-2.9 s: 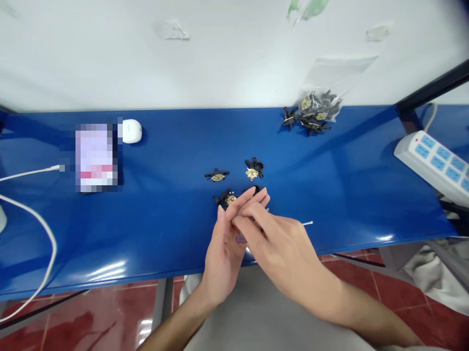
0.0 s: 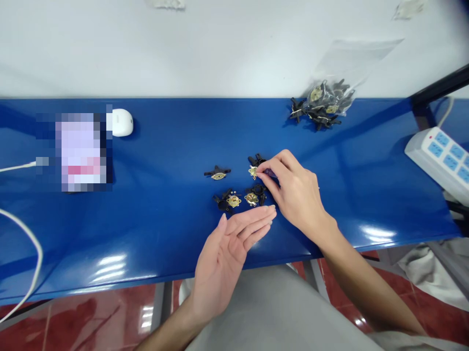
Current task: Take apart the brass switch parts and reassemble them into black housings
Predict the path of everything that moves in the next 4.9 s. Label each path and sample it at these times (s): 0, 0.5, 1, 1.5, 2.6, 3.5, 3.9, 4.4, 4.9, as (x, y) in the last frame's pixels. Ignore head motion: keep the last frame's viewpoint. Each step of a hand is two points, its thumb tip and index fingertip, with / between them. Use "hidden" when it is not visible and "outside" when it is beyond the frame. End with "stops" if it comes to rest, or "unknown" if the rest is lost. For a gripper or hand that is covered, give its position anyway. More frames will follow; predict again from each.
screwdriver with purple and red handle: (273, 175) (295, 173) (263, 239) (296, 209) (273, 173) (248, 171) (257, 171) (269, 171) (274, 172)
left hand: (224, 212)/(270, 209) (222, 212)/(268, 209) (221, 209)/(258, 199) (224, 213)/(261, 202) (224, 215)/(261, 205) stops
right hand: (264, 172)/(259, 172) (276, 169)/(269, 169) (253, 234)/(244, 232) (270, 202)/(267, 201) (262, 169)/(257, 171) (238, 173)/(238, 168) (248, 170)/(247, 167) (261, 173)/(259, 168) (265, 174)/(263, 169)

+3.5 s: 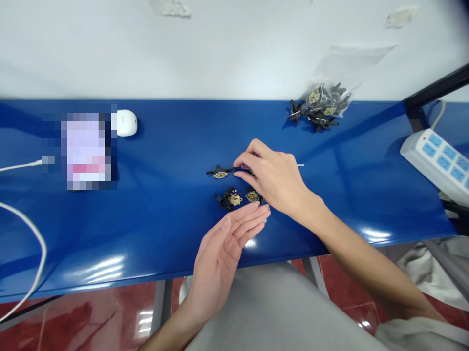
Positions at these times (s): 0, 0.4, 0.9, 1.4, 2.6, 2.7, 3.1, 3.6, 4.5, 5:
screwdriver with purple and red handle: (248, 170) (257, 170) (270, 170) (274, 171) (268, 236) (275, 236) (293, 245) (298, 205) (275, 176) (275, 175)
left hand: (229, 215)/(260, 205) (227, 216)/(259, 205) (231, 215)/(263, 205) (231, 214)/(262, 204) (229, 215)/(254, 185) (238, 219)/(254, 183) (257, 235)/(267, 184) (221, 234)/(242, 190) unknown
right hand: (239, 171)/(239, 167) (249, 169)/(248, 166) (261, 171)/(260, 167) (265, 172)/(264, 168) (247, 226)/(239, 228) (247, 225)/(243, 228) (253, 233)/(252, 233) (272, 193)/(267, 191) (270, 172)/(263, 171) (268, 171)/(262, 170)

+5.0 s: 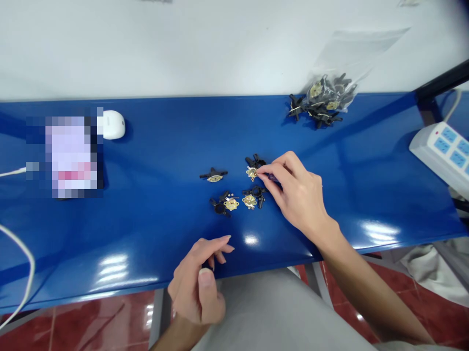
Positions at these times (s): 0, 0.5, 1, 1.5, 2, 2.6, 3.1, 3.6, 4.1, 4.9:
screwdriver with purple and red handle: (273, 178) (311, 165) (296, 169) (297, 171) (297, 177) (315, 202) (295, 222) (302, 219) (299, 224) (298, 231)
black switch with brass plate: (214, 176) (214, 176) (214, 176) (205, 177) (253, 236) (251, 240) (251, 235) stops
right hand: (266, 175)/(259, 172) (301, 161)/(287, 146) (287, 165)/(283, 149) (287, 166)/(290, 157) (290, 171)/(294, 171) (332, 188)/(324, 190) (315, 205)/(295, 218) (311, 207)/(297, 217) (305, 211)/(296, 220) (299, 219)/(295, 230)

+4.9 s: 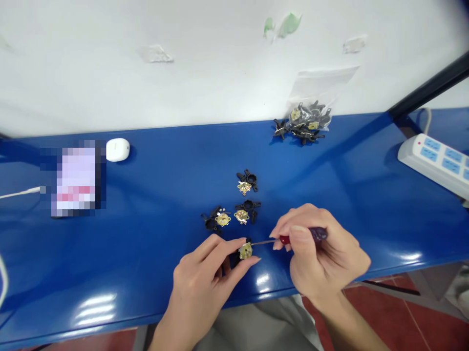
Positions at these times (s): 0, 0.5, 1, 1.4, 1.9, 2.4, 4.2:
right hand: (286, 225)/(282, 239) (285, 219)/(276, 230) (298, 232)/(286, 227) (294, 220)/(292, 205) (289, 220)/(285, 208) (285, 219)/(292, 207) (287, 226)/(281, 220)

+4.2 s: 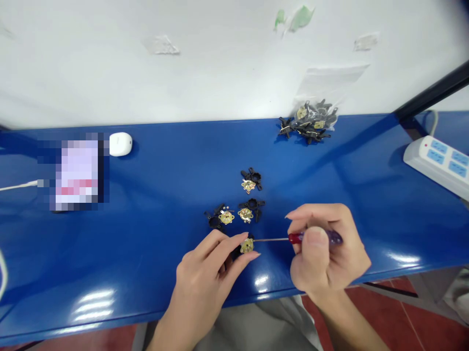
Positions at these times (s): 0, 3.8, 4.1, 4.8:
right hand: (295, 225)/(288, 218) (303, 220)/(309, 200) unknown

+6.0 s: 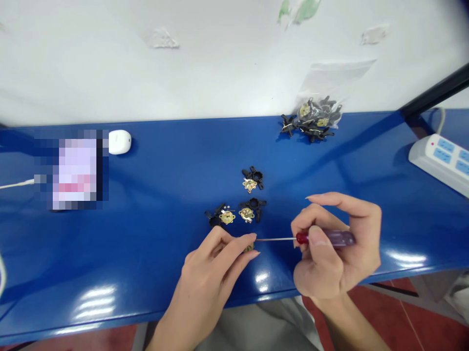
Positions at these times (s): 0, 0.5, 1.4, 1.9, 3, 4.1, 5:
screwdriver with purple and red handle: (302, 238) (301, 240) (311, 257) (276, 256) (300, 242) (235, 177) (259, 167)
tiny silver screw: hidden hidden hidden (250, 236) (261, 233) (214, 185) (216, 182)
left hand: (248, 252)/(257, 239) (247, 253)/(260, 236) (248, 253)/(254, 237) (250, 260)/(247, 246) (254, 264)/(253, 252) stops
right hand: (312, 225)/(316, 203) (306, 225)/(310, 204) (315, 214)/(308, 254) (254, 239)/(268, 265) (271, 240)/(269, 246) (219, 182)/(221, 187) (237, 169)/(232, 172)

